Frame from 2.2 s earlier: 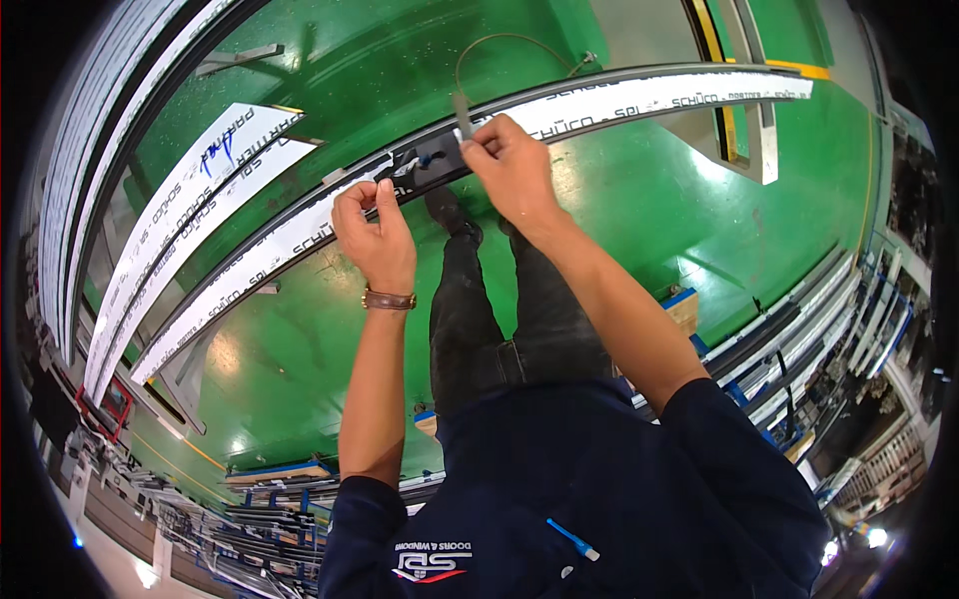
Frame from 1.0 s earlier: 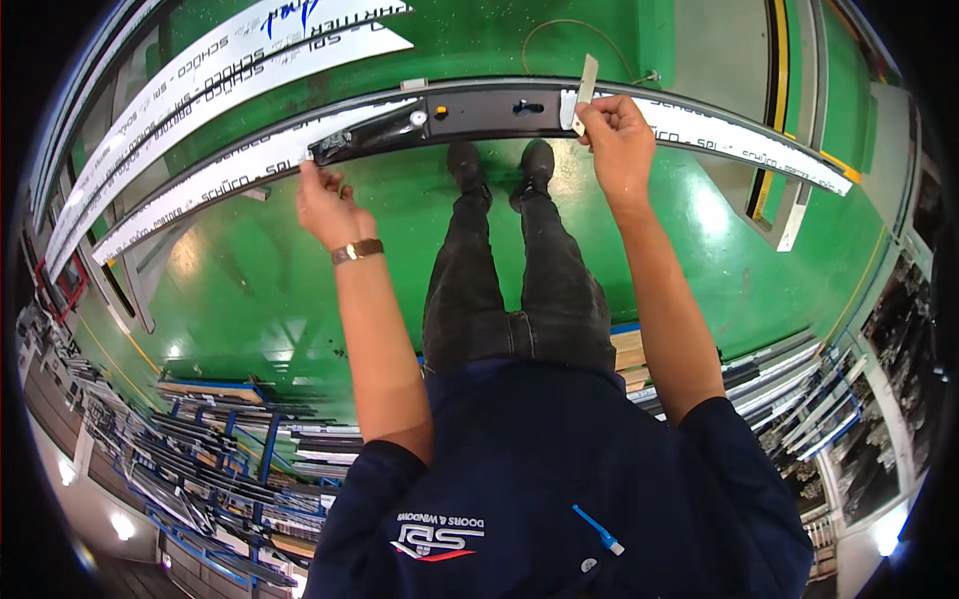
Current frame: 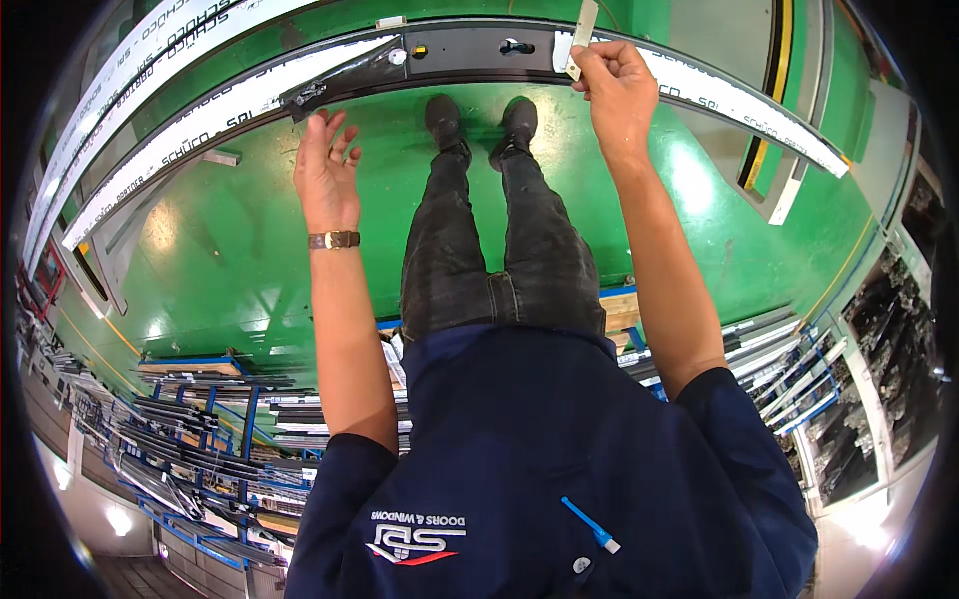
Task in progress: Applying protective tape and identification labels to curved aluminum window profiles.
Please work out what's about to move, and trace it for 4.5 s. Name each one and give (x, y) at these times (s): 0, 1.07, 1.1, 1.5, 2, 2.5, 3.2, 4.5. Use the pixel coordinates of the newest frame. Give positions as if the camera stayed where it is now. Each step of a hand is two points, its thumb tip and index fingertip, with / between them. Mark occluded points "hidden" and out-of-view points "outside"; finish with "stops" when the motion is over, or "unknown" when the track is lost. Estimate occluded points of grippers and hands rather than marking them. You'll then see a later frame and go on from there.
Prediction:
long aluminum profile with white printed film: (462, 49) (462, 49) (462, 49) (462, 49) (462, 49) (462, 49) (462, 49) (476, 67)
thin metal cutter blade: (583, 33) outside outside (607, 6) (735, 118) (770, 204) hidden hidden
left hand: (312, 121)/(327, 115) (275, 100)/(268, 105) (275, 101)/(268, 106) (266, 100)/(269, 103) (235, 127)/(245, 120) (211, 139)/(228, 129) (240, 146)/(200, 113) (297, 105)/(302, 49)
right hand: (574, 47)/(581, 54) (574, 2)/outside (585, 4)/outside (633, 36)/(622, 21) (732, 142)/(734, 131) (768, 215)/(770, 209) (751, 163)/(768, 153) (525, 79)/(538, 24)

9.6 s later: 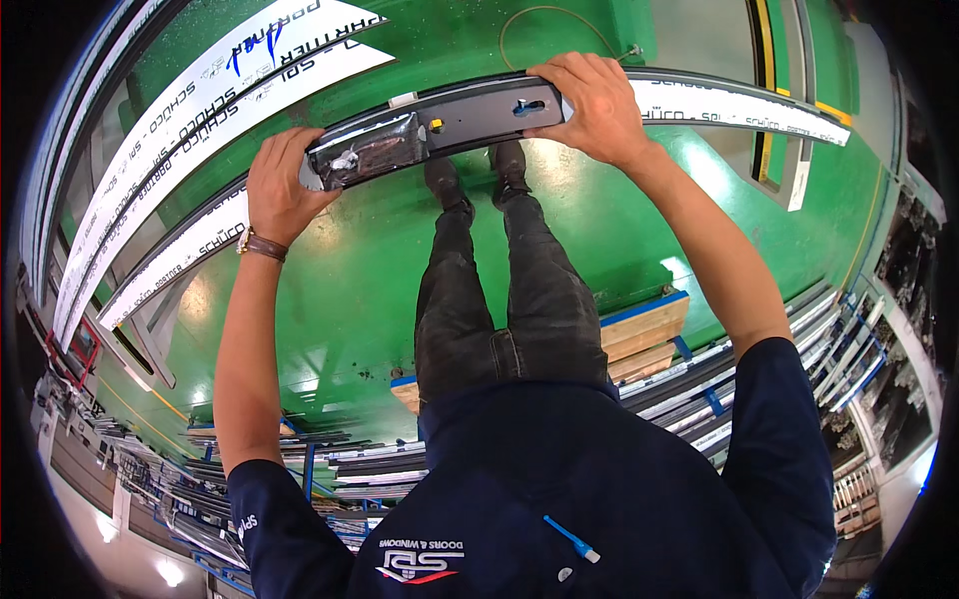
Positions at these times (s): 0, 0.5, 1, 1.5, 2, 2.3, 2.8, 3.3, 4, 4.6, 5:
right hand: (535, 129)/(537, 71) (535, 128)/(536, 72) (536, 129)/(537, 69) (535, 129)/(536, 69) (535, 129)/(537, 70) (534, 130)/(535, 69) (428, 252)/(412, 220) (422, 237)/(413, 199) (453, 208)/(475, 136) (575, 149)/(627, 112) (692, 116)/(643, 117)

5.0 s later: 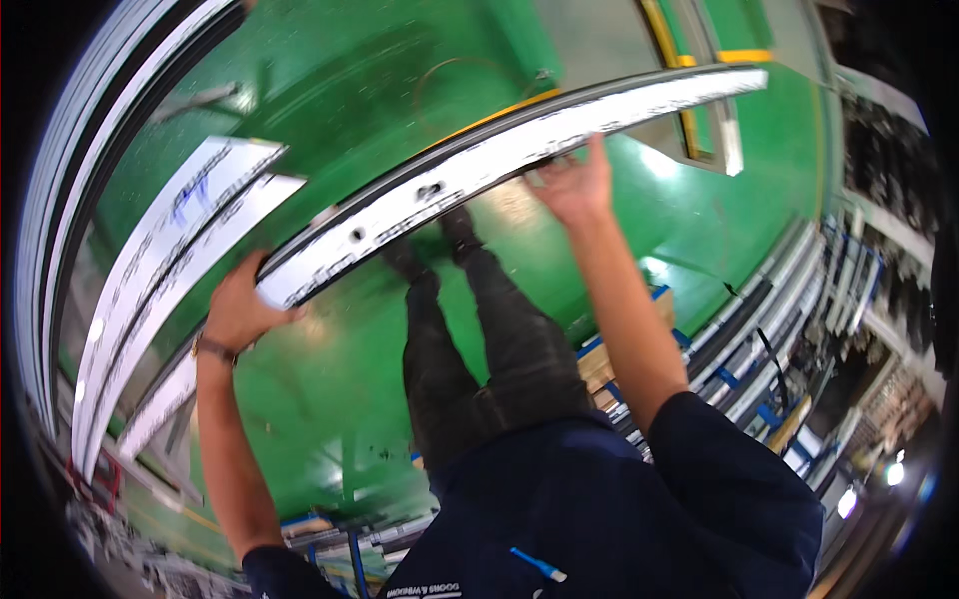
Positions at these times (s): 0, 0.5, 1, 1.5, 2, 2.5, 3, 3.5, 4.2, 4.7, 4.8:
long aluminum profile with white printed film: (420, 198) (466, 190) (459, 232) (427, 206) (424, 202) (426, 187) stops
thin metal cutter blade: hidden hidden hidden hidden hidden (726, 145) (715, 153) (726, 168) (589, 157) (553, 152) (545, 155)
left hand: (294, 312)/(264, 253) (290, 330)/(253, 292) (309, 371)/(279, 315) (291, 326)/(246, 287) (301, 318)/(244, 278) (350, 293)/(317, 259) (482, 255)/(479, 218) (446, 175)/(430, 150) (418, 157)/(417, 153) (335, 235)/(328, 221) (342, 232)/(334, 220)
right hand: (597, 130)/(556, 146) (611, 161)/(558, 124) (584, 158)/(557, 143) (564, 122)/(543, 111) (568, 157)/(535, 155) (702, 189)/(699, 190) (711, 164)/(715, 163) (711, 177)/(713, 175) (579, 190)/(581, 181) (550, 183)/(551, 175) (544, 186)/(544, 177)

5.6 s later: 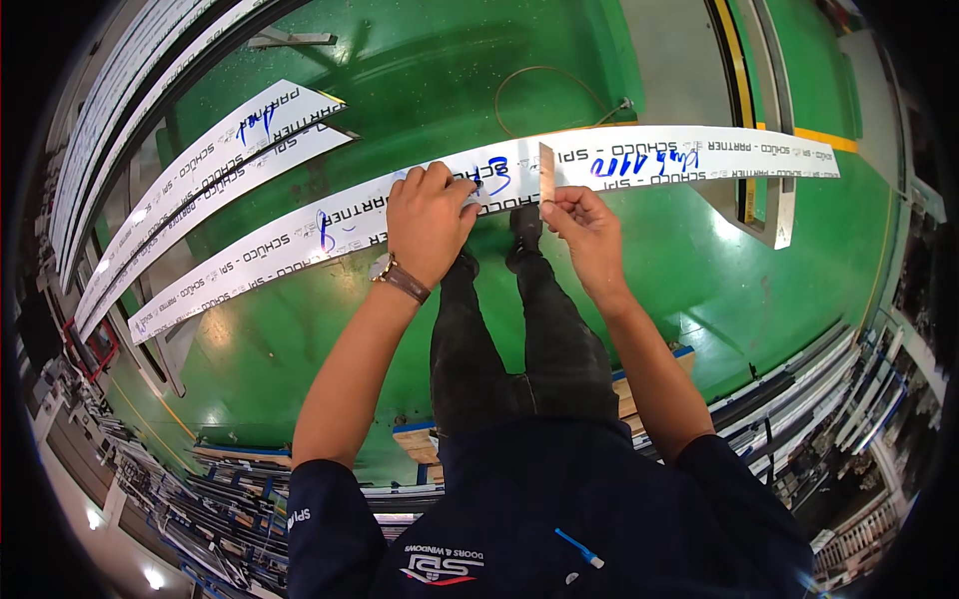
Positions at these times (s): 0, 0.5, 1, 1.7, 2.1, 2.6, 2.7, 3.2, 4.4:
thin metal cutter blade: (547, 175) (521, 182) (517, 185) (486, 187) (486, 192) (488, 203) (494, 195) (496, 196) (454, 152)
left hand: (474, 208)/(469, 189) (473, 196)/(466, 195) (469, 196)/(463, 193) (469, 200)/(459, 195) (463, 209)/(453, 203) (436, 207)/(430, 202) (430, 197)/(425, 197) (419, 171)/(409, 162) (429, 189)/(416, 189)
right hand: (542, 206)/(546, 197) (520, 214)/(522, 206) (514, 213)/(519, 209) (491, 214)/(499, 212) (492, 221)/(499, 219) (490, 234)/(500, 231) (494, 227)/(504, 224) (497, 225)/(506, 223) (452, 181)/(464, 179)

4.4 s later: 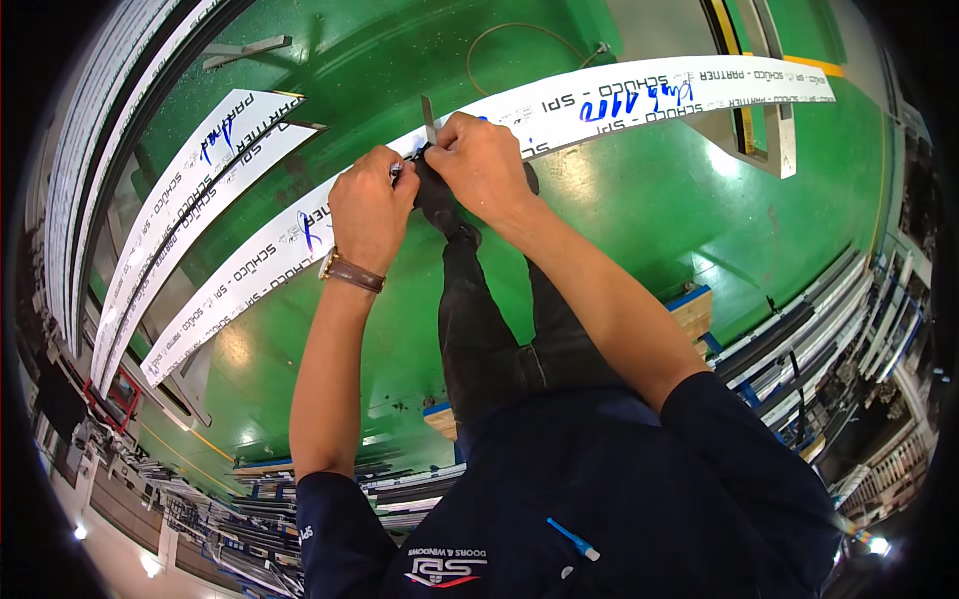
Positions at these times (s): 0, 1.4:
thin metal cutter blade: (429, 121) (456, 94)
left hand: (409, 166)/(395, 168) (313, 244)/(316, 251)
right hand: (432, 152)/(445, 148) (467, 122)/(468, 111)

